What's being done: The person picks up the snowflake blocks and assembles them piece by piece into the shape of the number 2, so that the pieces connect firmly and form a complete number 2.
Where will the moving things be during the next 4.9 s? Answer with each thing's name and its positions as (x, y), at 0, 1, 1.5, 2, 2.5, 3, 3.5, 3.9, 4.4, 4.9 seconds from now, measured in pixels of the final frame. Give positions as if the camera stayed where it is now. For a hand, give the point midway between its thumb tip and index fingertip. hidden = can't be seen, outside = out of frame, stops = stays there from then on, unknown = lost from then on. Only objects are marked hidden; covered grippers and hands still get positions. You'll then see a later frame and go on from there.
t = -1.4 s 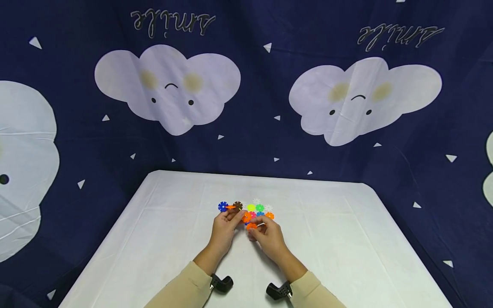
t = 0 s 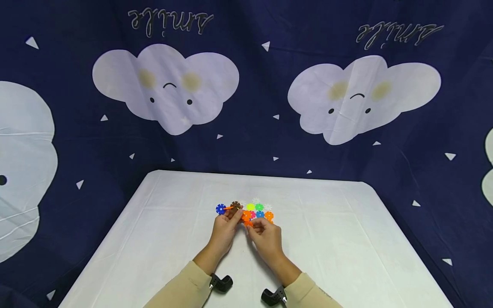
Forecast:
left hand: (242, 209) (246, 212) (247, 214) (248, 215) (246, 213) (246, 212) (250, 219) (253, 223) (248, 218) (247, 217)
right hand: (249, 227) (250, 225) (249, 226) (248, 225) (248, 225) (249, 225) (251, 224) (251, 225) (250, 226) (267, 213)

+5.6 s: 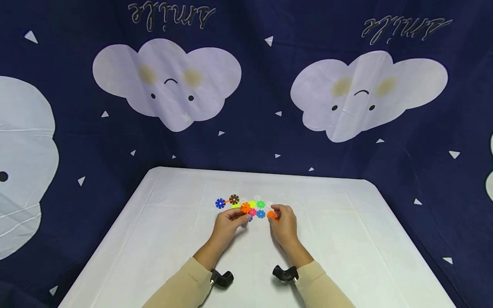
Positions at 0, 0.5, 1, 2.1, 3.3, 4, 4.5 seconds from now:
orange snowflake block: (272, 215) (262, 214) (252, 218) stops
right hand: (271, 213) (261, 215) (253, 219) stops

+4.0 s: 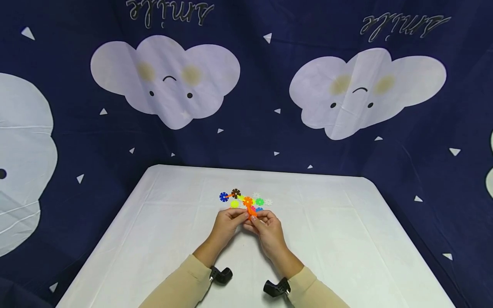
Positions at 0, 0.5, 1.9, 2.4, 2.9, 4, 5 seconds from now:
multicolored snowflake block assembly: (239, 197) (239, 196) (238, 193) (237, 194) (234, 193) (231, 195) (227, 205)
orange snowflake block: (250, 208) (250, 207) (246, 207) (245, 208) (243, 205) (242, 204) (239, 207)
orange snowflake block: hidden hidden hidden (275, 221) (275, 220) (268, 211) (250, 221)
right hand: (254, 217) (254, 216) (262, 212) (282, 206) (272, 219) (267, 213) (249, 224)

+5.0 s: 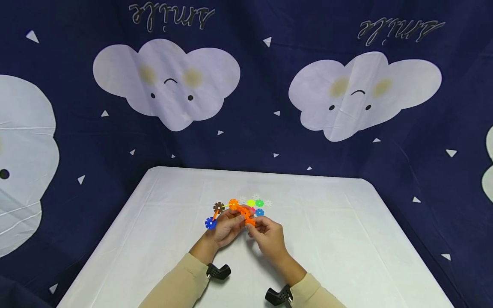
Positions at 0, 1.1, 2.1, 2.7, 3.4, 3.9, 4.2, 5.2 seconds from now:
multicolored snowflake block assembly: (227, 206) (232, 211) (231, 207) (231, 205) (235, 205) (243, 213) (240, 210) (235, 205)
orange snowflake block: (239, 208) (244, 212) (242, 210) (242, 212) (245, 214) (251, 227) (250, 221) (246, 214)
orange snowflake block: (245, 213) (249, 216) (248, 215) (248, 218) (249, 222) (254, 236) (253, 229) (251, 221)
orange snowflake block: (250, 222) (254, 222) (249, 223) (247, 226) (246, 230) (248, 242) (248, 237) (248, 230)
left hand: (246, 214) (254, 219) (250, 218) (249, 218) (251, 223) (256, 235) (255, 231) (252, 222)
right hand: (249, 225) (251, 227) (249, 226) (246, 227) (259, 218) (253, 221) (266, 211) (262, 224)

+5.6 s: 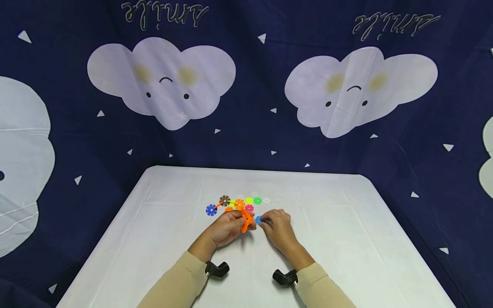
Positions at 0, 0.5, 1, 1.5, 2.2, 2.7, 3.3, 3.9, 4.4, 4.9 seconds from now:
multicolored snowflake block assembly: (233, 204) (233, 203) (230, 202) (220, 199) (223, 199) (224, 199) (228, 199) (230, 199) (233, 198) (236, 198)
orange snowflake block: (243, 212) (244, 212) (241, 209) (231, 201) (233, 202) (234, 202) hidden hidden hidden hidden
orange snowflake block: (248, 219) (248, 219) (246, 215) (237, 205) (238, 206) (240, 207) (243, 207) (245, 206) (247, 206) (250, 207)
orange snowflake block: (245, 227) (245, 226) (243, 224) (239, 213) (241, 214) (242, 214) (245, 214) hidden hidden hidden
light blue snowflake block: (259, 220) (259, 221) (260, 215) (255, 219) (243, 225) (243, 225) (245, 224) (246, 223) (248, 223) (250, 223)
left hand: (251, 220) (251, 219) (247, 217) (240, 205) (242, 205) (242, 207) (245, 212) (250, 215) (252, 215) (254, 216)
right hand: (261, 222) (260, 222) (262, 218) (256, 219) (245, 226) (245, 225) (246, 224) (248, 223) (250, 224) (252, 223)

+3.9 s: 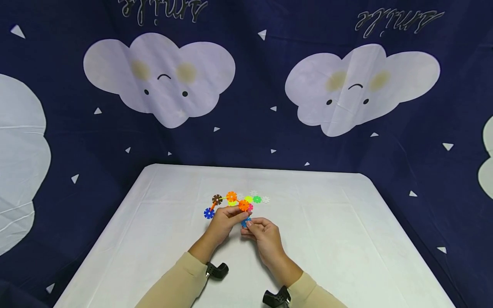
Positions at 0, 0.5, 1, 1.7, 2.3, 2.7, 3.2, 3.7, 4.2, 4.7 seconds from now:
multicolored snowflake block assembly: (230, 198) (233, 196) (236, 196) (235, 196) (232, 193) (231, 192) (232, 192) (237, 191) stops
right hand: (247, 222) (249, 223) (251, 222) (250, 221) (250, 221) (265, 208) (265, 196) (268, 201) stops

